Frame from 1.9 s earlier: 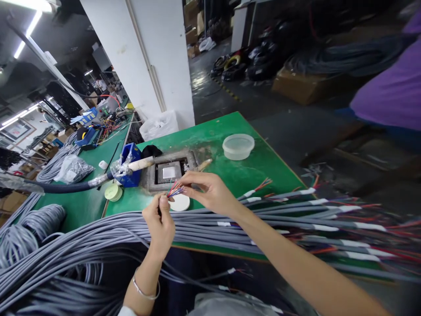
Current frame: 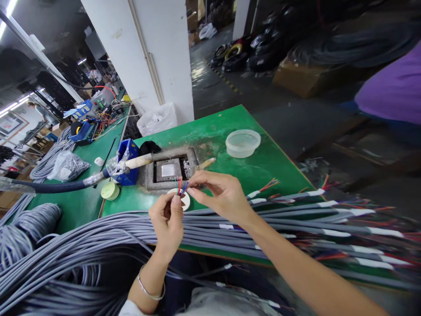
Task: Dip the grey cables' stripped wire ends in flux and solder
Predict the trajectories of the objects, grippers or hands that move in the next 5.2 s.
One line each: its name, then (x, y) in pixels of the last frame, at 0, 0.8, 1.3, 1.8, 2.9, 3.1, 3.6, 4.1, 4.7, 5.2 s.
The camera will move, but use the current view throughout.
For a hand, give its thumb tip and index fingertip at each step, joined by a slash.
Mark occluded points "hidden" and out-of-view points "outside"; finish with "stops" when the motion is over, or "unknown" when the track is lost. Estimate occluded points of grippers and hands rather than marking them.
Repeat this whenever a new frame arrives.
grey cable with stripped coloured wires: (176, 197) (166, 197) (161, 189) (164, 183) (162, 167) (163, 167) (164, 167) (167, 188) (163, 170) (164, 169)
left hand: (177, 195)/(184, 199) (177, 189)/(175, 188) (169, 184)/(170, 192) (175, 184)/(172, 190) (169, 167)/(167, 169) (169, 166)/(168, 167) (172, 166)/(171, 168) (177, 189)/(177, 191) (170, 169)/(168, 170) (170, 168)/(167, 168)
right hand: (188, 188)/(187, 192) (184, 189)/(183, 195) (181, 189)/(180, 195) (197, 172)/(195, 176) (208, 165)/(205, 170) (209, 164)/(206, 171) (211, 163)/(208, 170) (210, 162)/(208, 172) (212, 161)/(210, 170) (213, 160)/(210, 169)

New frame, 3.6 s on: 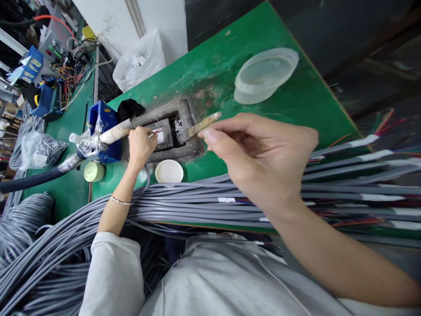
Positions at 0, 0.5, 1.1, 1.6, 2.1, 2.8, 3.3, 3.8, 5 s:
grey cable with stripped coloured wires: (147, 138) (152, 165) (145, 143) (146, 140) (146, 140) (148, 176) (155, 179) (161, 177) (151, 180)
left hand: (155, 135)/(154, 137) (163, 165)/(163, 167) (152, 141)/(151, 141) (153, 138)/(151, 138) (153, 138)/(152, 138) (163, 167)/(158, 173) (167, 178)/(166, 172) (170, 173)/(173, 173) (160, 171)/(161, 177)
right hand: (204, 133)/(201, 146) (203, 133)/(199, 149) (207, 129)/(203, 146) (208, 129)/(204, 144) (206, 130)/(201, 143) (168, 165)/(161, 167) (167, 171)/(161, 170) (168, 166)/(168, 173) (168, 167)/(165, 175)

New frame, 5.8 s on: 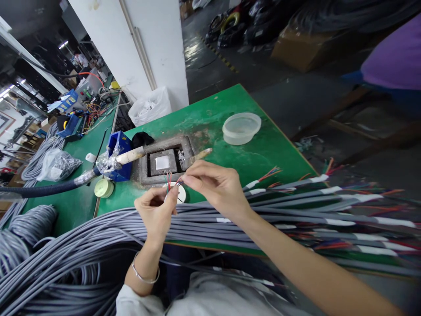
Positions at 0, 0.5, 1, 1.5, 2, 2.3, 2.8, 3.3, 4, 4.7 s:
grey cable with stripped coloured wires: (168, 191) (167, 191) (162, 190) (169, 194) (164, 196) (161, 196) (152, 188) (159, 184) (155, 167) (157, 162)
left hand: (177, 186)/(174, 195) (175, 184)/(173, 195) (170, 183)/(168, 195) (183, 190)/(179, 198) (178, 191)/(172, 199) (173, 189)/(167, 200) (164, 186)/(158, 193) (169, 187)/(166, 190) (161, 169)/(159, 170) (161, 162)/(162, 161)
right hand: (183, 177)/(184, 185) (182, 178)/(182, 186) (186, 174)/(184, 182) (182, 179)/(183, 186) (182, 175)/(186, 185) (178, 184)/(179, 189) (187, 170)/(189, 178) (189, 168)/(190, 175) (194, 163)/(195, 170) (195, 161)/(197, 169)

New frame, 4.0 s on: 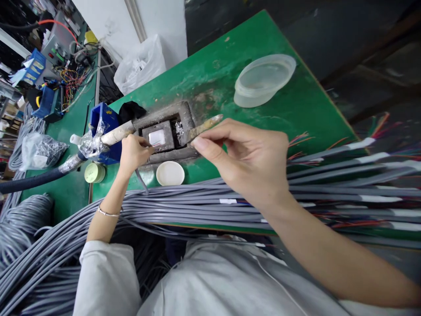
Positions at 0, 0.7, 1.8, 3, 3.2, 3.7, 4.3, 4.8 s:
grey cable with stripped coloured wires: (145, 147) (147, 141) (155, 158) (147, 139) (144, 152) (152, 178) (163, 178) (163, 181)
left hand: (152, 149)/(151, 150) (153, 140)/(153, 139) (161, 164)/(162, 166) (157, 139)/(155, 143) (156, 147)/(153, 158) (170, 174)/(162, 174) (174, 175)/(173, 175) (174, 176)/(173, 176)
right hand: (192, 142)/(194, 151) (194, 139)/(197, 150) (198, 136)/(200, 150) (203, 133)/(206, 147) (197, 141)/(199, 151) (169, 168)/(168, 172) (172, 166)/(174, 171) (181, 165)/(187, 175)

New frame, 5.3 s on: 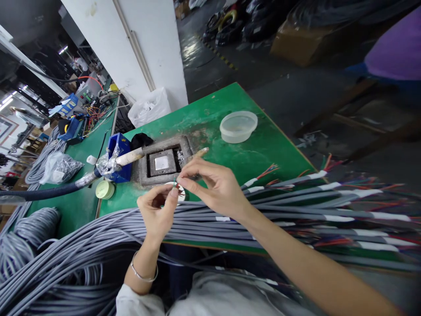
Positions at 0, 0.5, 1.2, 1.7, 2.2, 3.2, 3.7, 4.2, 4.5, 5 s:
grey cable with stripped coloured wires: (171, 190) (174, 191) (168, 191) (155, 194) (155, 189) (160, 186) (154, 164) (158, 160) (160, 161) (159, 175)
left hand: (177, 187)/(177, 189) (177, 187)/(179, 192) (173, 188)/(175, 194) (157, 187)/(163, 192) (166, 192)/(165, 195) (167, 190)/(169, 192) (158, 165)/(158, 164) (160, 164)/(160, 161) (165, 162)/(165, 164) (169, 178)/(169, 182)
right hand: (179, 179)/(181, 186) (180, 180)/(181, 186) (178, 179)/(181, 187) (166, 201)/(167, 208) (181, 175)/(182, 184) (195, 203)/(200, 213) (196, 203)/(199, 213) stops

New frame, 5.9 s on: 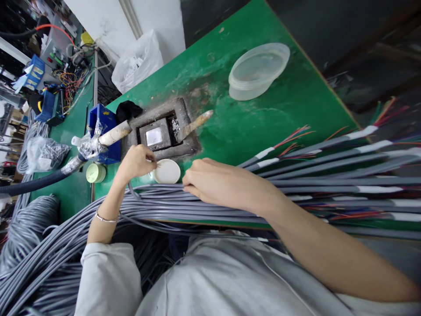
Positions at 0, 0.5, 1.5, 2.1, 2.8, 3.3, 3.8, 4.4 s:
grey cable with stripped coloured wires: (147, 161) (145, 139) (144, 165) (220, 240) (220, 231) (220, 231) (220, 231) hidden
grey cable with stripped coloured wires: hidden hidden hidden hidden (293, 246) (149, 211) (155, 199) (159, 198)
left hand: (154, 162)/(156, 164) (147, 140)/(150, 138) (154, 165)/(156, 167) (242, 254)/(244, 247) (160, 248)/(178, 230) (157, 220)/(165, 203) (158, 201)/(172, 194) (163, 193)/(159, 178)
right hand: (190, 181)/(192, 192) (191, 181)/(191, 190) (187, 186)/(186, 191) (208, 192)/(201, 186) outside/(182, 308) (161, 302)/(167, 298) (155, 179)/(156, 178) (156, 178)/(162, 178)

